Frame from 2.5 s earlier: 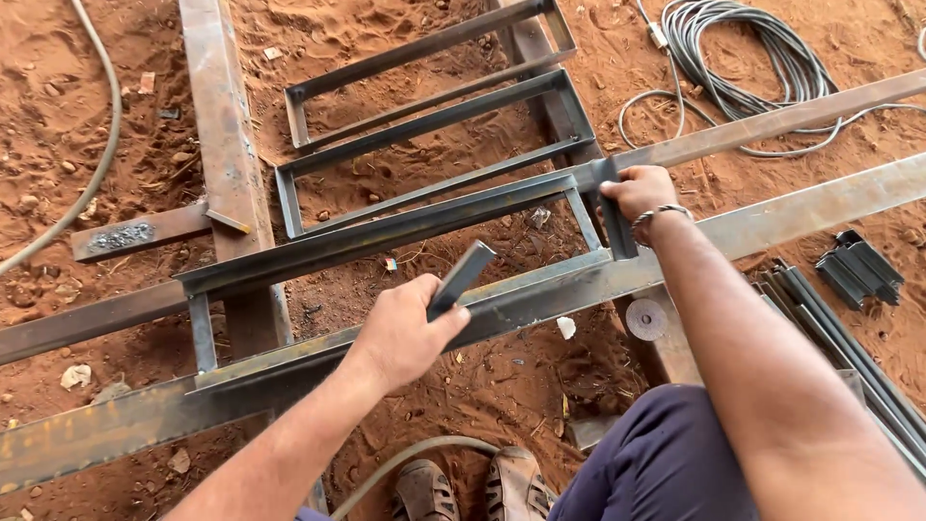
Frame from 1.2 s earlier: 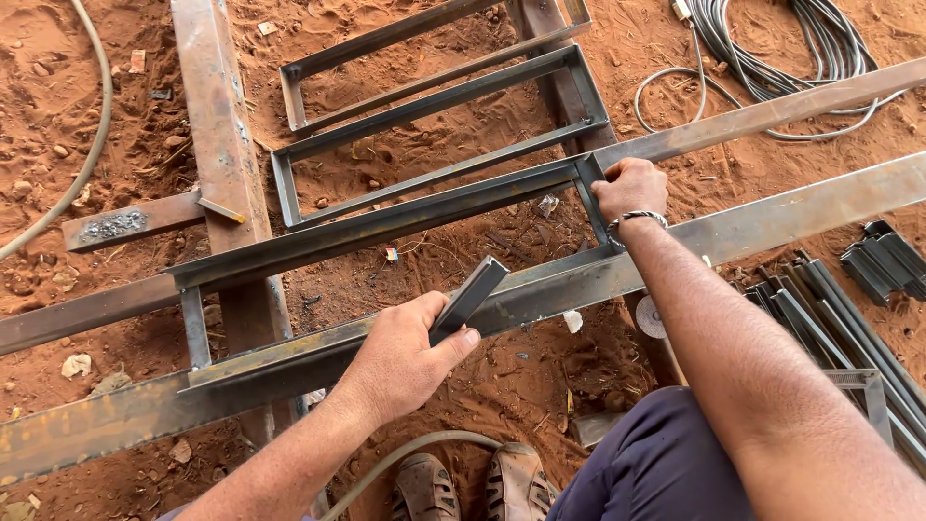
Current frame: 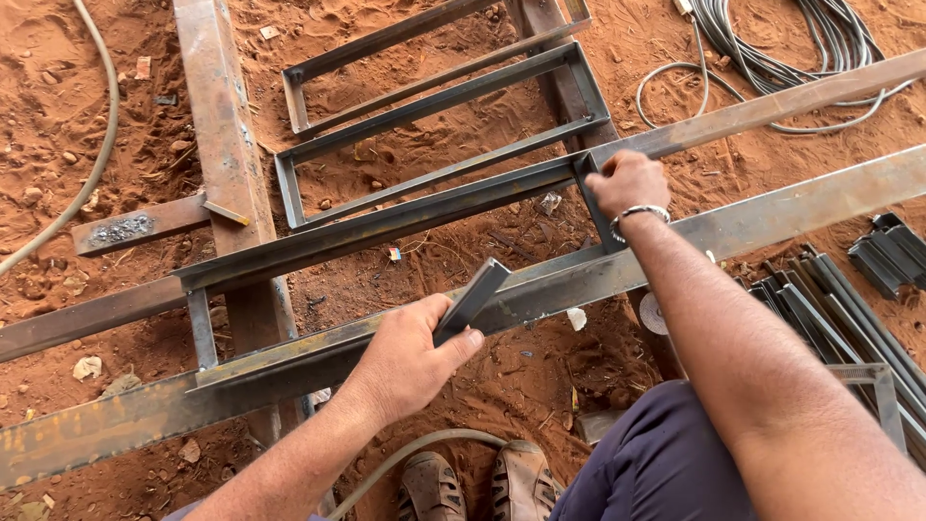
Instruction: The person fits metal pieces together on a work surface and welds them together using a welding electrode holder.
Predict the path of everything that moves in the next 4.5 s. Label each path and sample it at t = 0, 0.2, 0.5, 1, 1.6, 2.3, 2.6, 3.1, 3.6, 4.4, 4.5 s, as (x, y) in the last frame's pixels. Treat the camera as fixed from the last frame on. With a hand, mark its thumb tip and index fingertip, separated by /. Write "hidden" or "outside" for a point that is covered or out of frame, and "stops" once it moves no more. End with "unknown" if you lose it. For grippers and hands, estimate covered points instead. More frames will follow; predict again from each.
short steel angle piece: (467, 305) (446, 293) (361, 241) (183, 285) (206, 307) (198, 307) (199, 299) (205, 292) stops
left hand: (477, 337)/(465, 334) (455, 299)/(457, 312) (367, 231)/(376, 244) (183, 279)/(176, 280) (189, 310)/(187, 315) (203, 325)/(193, 325) (205, 332)/(201, 336) (214, 334)/(201, 338) (219, 335)/(210, 344) (216, 336)/(207, 331) (216, 329)/(210, 325)
right hand: (594, 179)/(605, 176) (650, 117)/(644, 131) (609, 176)/(624, 171) (598, 158)/(607, 157) (589, 152)/(595, 154) (589, 156)/(596, 162) (564, 160)/(571, 159) (388, 315)/(394, 295) (385, 296)/(396, 292) (381, 303)/(397, 294) (381, 303)/(397, 293)

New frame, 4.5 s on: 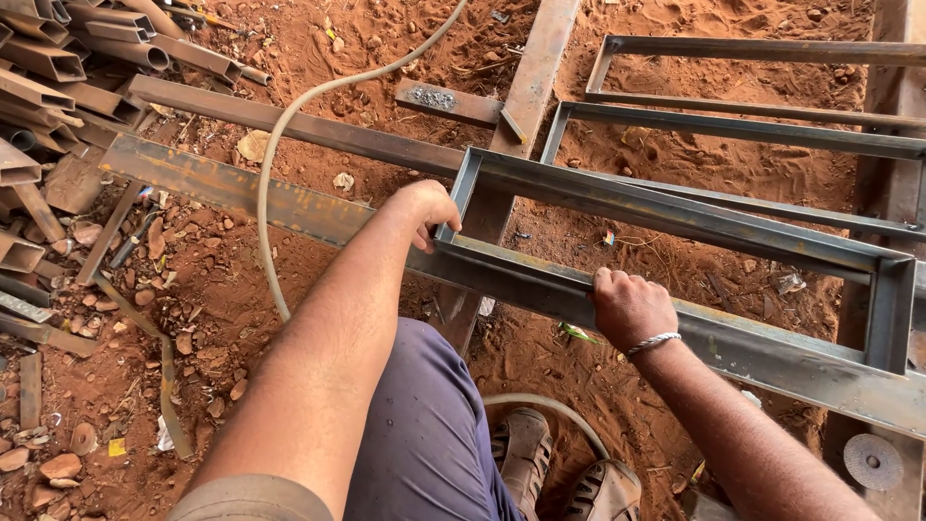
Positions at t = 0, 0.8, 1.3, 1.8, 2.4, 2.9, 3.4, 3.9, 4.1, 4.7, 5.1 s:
long steel angle bar: (653, 307) (656, 307) (655, 307) (651, 305) (649, 300) (646, 299) (647, 298) (647, 297) (640, 293) (616, 286) (616, 286)
left hand: (456, 227)/(447, 222) (449, 233)/(432, 227) (448, 238)/(433, 241) (472, 185)/(448, 170) (453, 159)/(447, 150) (453, 158)/(444, 152) (458, 169)/(445, 162) (470, 189)/(451, 190) (477, 190)/(447, 193) (668, 253)/(667, 240) (819, 323)/(810, 310)
right hand: (593, 289)/(611, 289) (593, 290)/(612, 290) (593, 290)/(612, 290) (592, 286)/(611, 292) (590, 286)/(608, 287) (592, 288)/(607, 287) (594, 286)/(607, 287) (596, 285)/(609, 287) (608, 284)/(610, 288) (915, 342)/(918, 335) (855, 362)/(856, 351)

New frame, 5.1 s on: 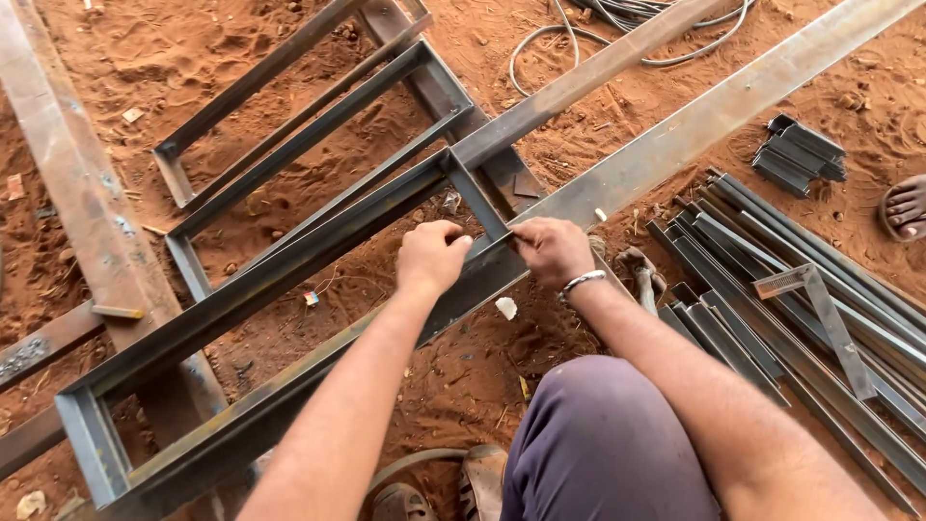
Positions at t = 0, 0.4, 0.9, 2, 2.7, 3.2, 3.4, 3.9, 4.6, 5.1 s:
long steel angle bar: (318, 365) (325, 358) (328, 355) (331, 354) (330, 349) (329, 348) (328, 347) (328, 348) (334, 353) (337, 352)
left hand: (468, 239)/(461, 232) (490, 240)/(481, 235) (490, 240)/(482, 233) (477, 212)/(464, 217) (431, 181)/(422, 165) (433, 183)/(421, 166) (433, 183)/(422, 167) (438, 182)/(455, 141) (466, 222)/(491, 210) (476, 219)/(493, 220)

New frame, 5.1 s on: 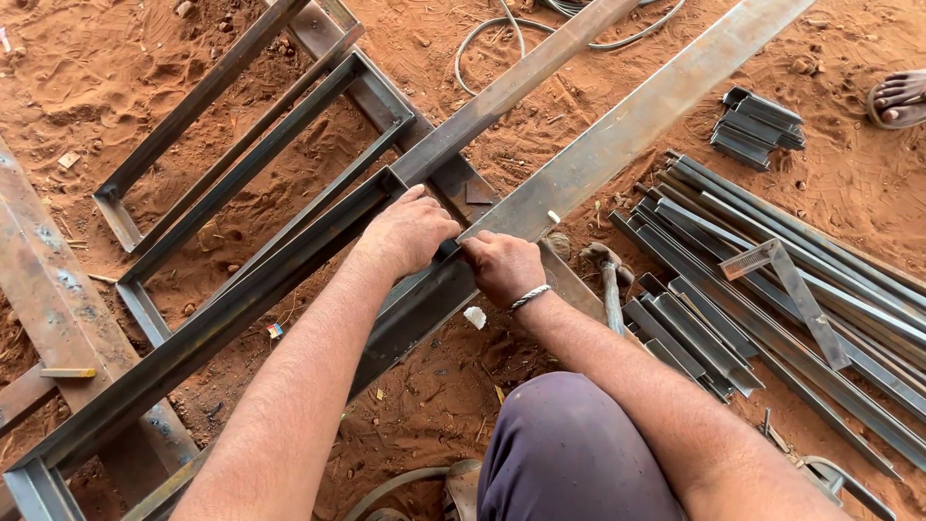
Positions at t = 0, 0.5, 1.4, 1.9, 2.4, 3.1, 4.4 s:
left hand: (429, 238)/(448, 236) (429, 235)/(444, 240) (386, 197)/(413, 171) (384, 184)/(387, 177) (390, 210)/(393, 198) (421, 280)/(422, 237) (430, 301)/(444, 239)
right hand: (461, 257)/(466, 251) (459, 257)/(467, 253) (455, 253)/(463, 251) (461, 253)/(457, 248) (462, 250)/(460, 249) (477, 280)/(488, 261) unknown

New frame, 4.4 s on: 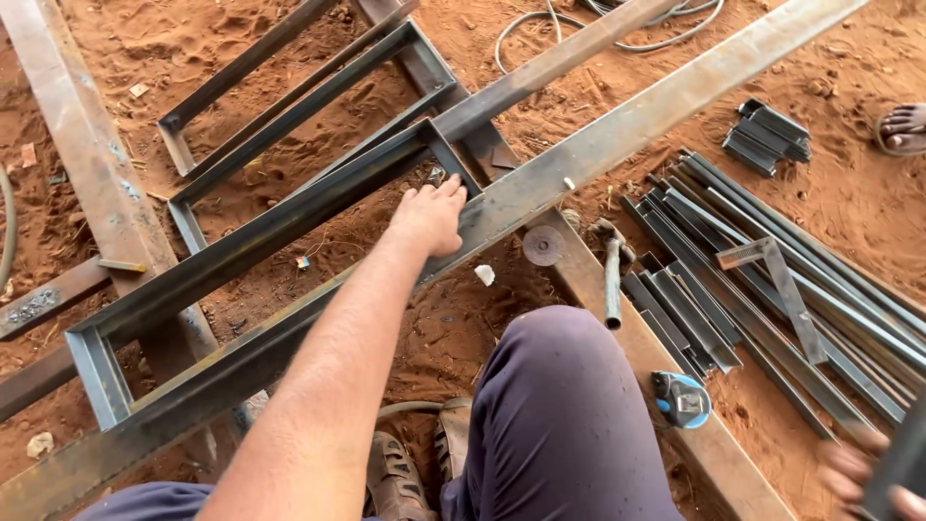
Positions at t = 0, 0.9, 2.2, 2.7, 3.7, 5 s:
welding electrode holder: hidden (543, 253) (536, 253) (538, 257) (533, 260) (575, 195)
left hand: (446, 240)/(463, 186) (436, 211)/(461, 178) (435, 211)/(461, 177) (442, 219)/(451, 207) (440, 219)/(443, 216) (433, 217)/(457, 181)

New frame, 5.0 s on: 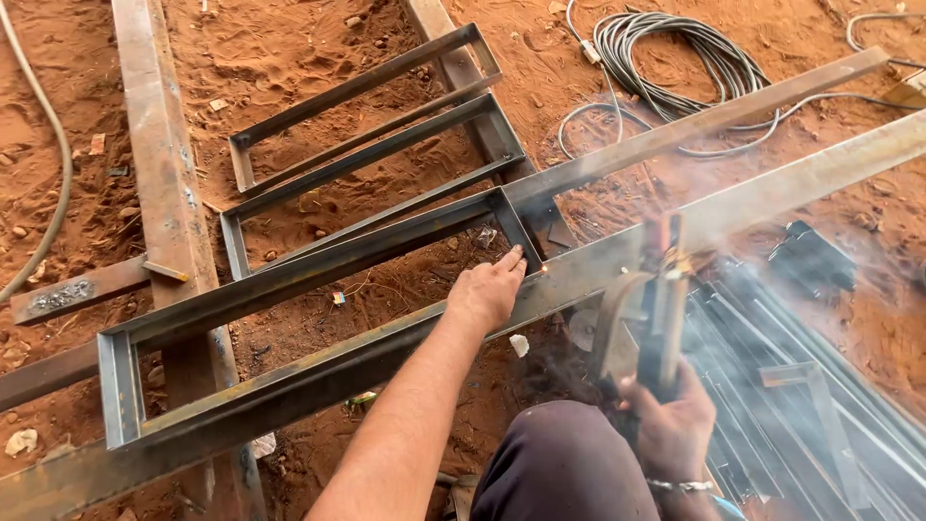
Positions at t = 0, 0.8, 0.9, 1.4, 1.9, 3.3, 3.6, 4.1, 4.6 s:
long steel angle bar: (304, 271) (304, 271) (304, 271) (304, 271) (304, 271) (304, 271) (304, 271) (299, 260) (300, 250)
welding electrode holder: (658, 311) (731, 119) (717, 124) (621, 191) (587, 215) (577, 216) (579, 214) (591, 192) (593, 196)
left hand: (493, 291)/(522, 259) (537, 289)/(539, 257) (528, 246)/(526, 224) (473, 212)/(471, 203) (475, 199)/(477, 201) (480, 201)/(482, 200) (482, 205)/(484, 195) (501, 192)/(511, 191) (506, 184)/(504, 166)
right hand: (625, 382)/(645, 352) (671, 216)/(691, 190) (663, 217)/(680, 189) (618, 254)/(625, 240) (597, 270)/(614, 217) (590, 270)/(612, 217) (590, 268)/(613, 216) (595, 255)/(620, 203) (596, 255)/(621, 202)

